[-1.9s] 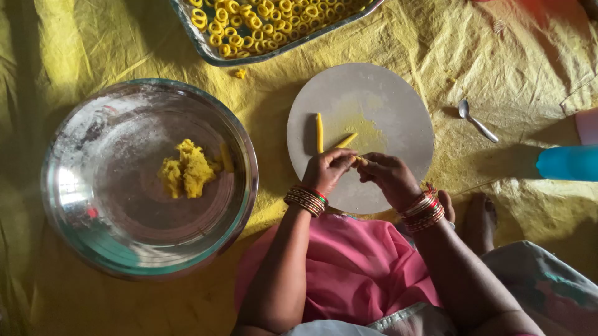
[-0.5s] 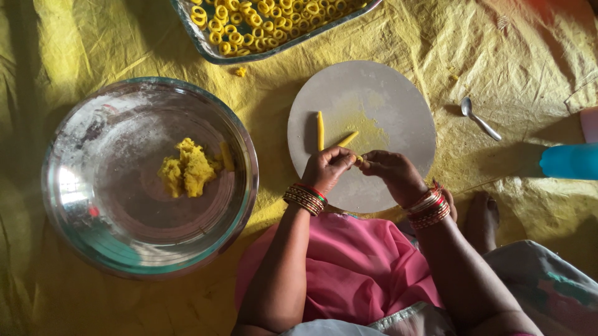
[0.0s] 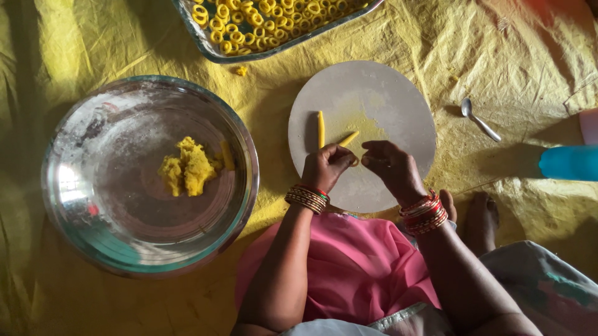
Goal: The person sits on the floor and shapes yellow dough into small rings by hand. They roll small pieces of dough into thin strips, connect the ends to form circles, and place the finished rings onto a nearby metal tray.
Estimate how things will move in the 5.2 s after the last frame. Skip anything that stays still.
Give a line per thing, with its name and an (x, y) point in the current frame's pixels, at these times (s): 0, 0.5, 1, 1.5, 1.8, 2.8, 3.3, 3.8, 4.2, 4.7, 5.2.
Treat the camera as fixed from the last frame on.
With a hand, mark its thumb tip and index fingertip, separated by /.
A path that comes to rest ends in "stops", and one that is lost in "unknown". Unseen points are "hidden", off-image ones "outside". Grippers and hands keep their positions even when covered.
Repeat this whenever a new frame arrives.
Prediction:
left hand: (351, 158)/(351, 156) (355, 159)/(355, 159) (347, 148)/(350, 150) (353, 155)/(353, 155) (353, 152)/(353, 157) (337, 144)/(333, 145) (323, 174)/(316, 172) (331, 211)/(319, 211) (357, 247)/(350, 241) (324, 227)/(324, 221) (318, 262)/(316, 254)
right hand: (364, 160)/(365, 147) (363, 158)/(360, 150) (362, 157)/(360, 149) (360, 157)/(358, 147) (361, 158)/(358, 149) (342, 75)/(338, 61) (498, 210)/(489, 193) (507, 221)/(494, 207) (498, 220)/(477, 206) outside outside/(451, 323)

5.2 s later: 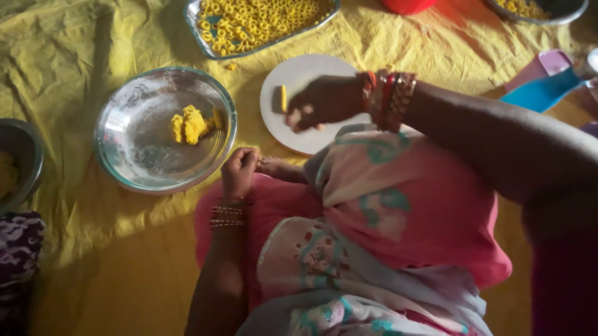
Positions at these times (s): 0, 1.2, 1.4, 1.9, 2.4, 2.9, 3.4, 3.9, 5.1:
yellow dough strip: (290, 102) (290, 102) (290, 102) (300, 101) (307, 108) (310, 104) (309, 102) (313, 101) (316, 104)
left hand: (255, 152)/(256, 151) (318, 120)/(312, 113) (309, 115)/(303, 107) (308, 118)/(302, 111) (296, 122)/(294, 114) (302, 118)/(306, 115) (302, 117)/(305, 119) (302, 115)/(304, 116) (312, 111)/(308, 114)
right hand: (300, 130)/(295, 125) (365, 109)/(363, 102) (340, 117)/(337, 109) (310, 116)/(305, 105) (316, 113)/(312, 110) (317, 112)/(313, 103) (315, 111)/(312, 102) (322, 108)/(323, 106) (321, 110)/(320, 107)

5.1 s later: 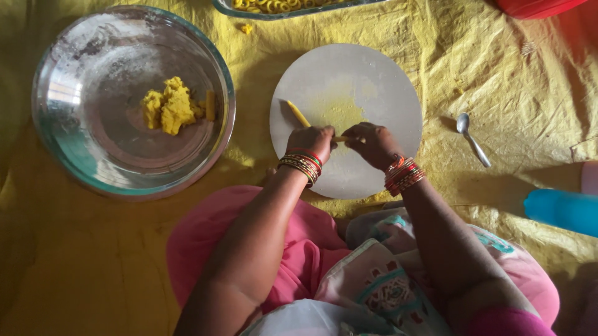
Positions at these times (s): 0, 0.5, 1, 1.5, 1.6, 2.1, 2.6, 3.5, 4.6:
yellow dough strip: (344, 139) (360, 134) (359, 133) hidden hidden hidden hidden hidden hidden
left hand: (334, 140)/(327, 140) (313, 138)/(314, 141) (316, 128)/(316, 128) (329, 143)/(329, 143) (328, 156)/(328, 150) (330, 164)/(326, 160) stops
right hand: (347, 142)/(346, 135) (358, 136)/(356, 123) (345, 98)/(357, 59) (332, 101)/(353, 67) (329, 119)/(347, 84) (329, 125)/(342, 92) (332, 125)/(343, 92) (336, 115)/(356, 81) (326, 124)/(338, 84)

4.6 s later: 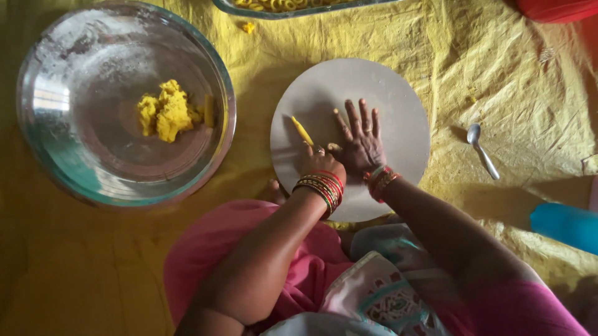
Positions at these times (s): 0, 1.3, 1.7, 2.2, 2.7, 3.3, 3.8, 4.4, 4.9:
yellow dough strip: hidden (360, 133) hidden hidden hidden hidden hidden hidden (358, 155)
right hand: (332, 134)/(346, 93) (355, 104)/(372, 68) (346, 115)/(365, 80) (339, 147)/(354, 109) (350, 137)/(367, 102) (347, 145)/(362, 110) (350, 137)/(363, 97) (348, 140)/(356, 103) (349, 141)/(356, 106)

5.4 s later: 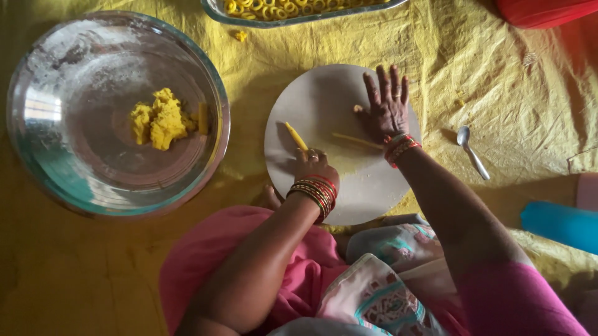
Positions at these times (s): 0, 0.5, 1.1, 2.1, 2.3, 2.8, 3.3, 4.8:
yellow dough strip: (360, 141) (356, 137) (358, 125) (347, 153) (346, 149) (342, 138) (355, 129) (362, 147)
left hand: (327, 179)/(323, 172) (326, 180)/(321, 170) (326, 175)/(321, 169) (322, 170)/(317, 166) (325, 172)/(320, 165) (325, 172)/(320, 166) (325, 177)/(320, 167) (347, 147)/(348, 144)
right hand: (355, 110)/(366, 74) (351, 112)/(369, 74) (357, 100)/(373, 65) (361, 100)/(380, 69) (325, 135)/(337, 96) (331, 126)/(343, 88) (370, 107)/(376, 97) (382, 172)/(375, 172)

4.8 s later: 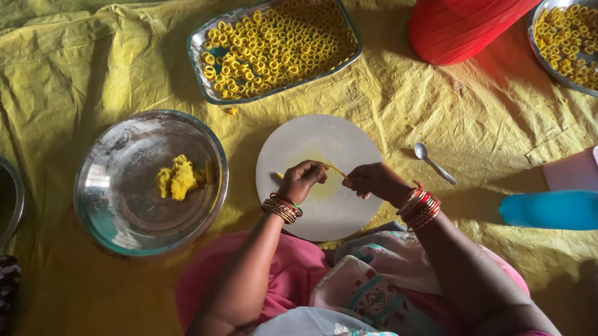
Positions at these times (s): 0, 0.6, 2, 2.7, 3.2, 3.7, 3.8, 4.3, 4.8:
yellow dough strip: (335, 170) (339, 167) (345, 168) (343, 158) (348, 153) (347, 160) (344, 161) (342, 164) (342, 167)
left hand: (321, 169)/(324, 169) (338, 184)/(339, 180) (311, 159)/(318, 158) (333, 179)/(339, 176) (343, 184)/(351, 184) (328, 175)/(333, 172) (327, 172)/(332, 168) (325, 167)/(333, 163) (333, 170)/(334, 168)
right hand: (349, 181)/(348, 184) (342, 168)/(337, 164) (350, 168)/(342, 171) (353, 161)/(339, 159) (356, 157)/(344, 159) (355, 159)/(341, 160) (353, 159)/(339, 161) (351, 159)/(338, 163) (348, 166)/(338, 168)

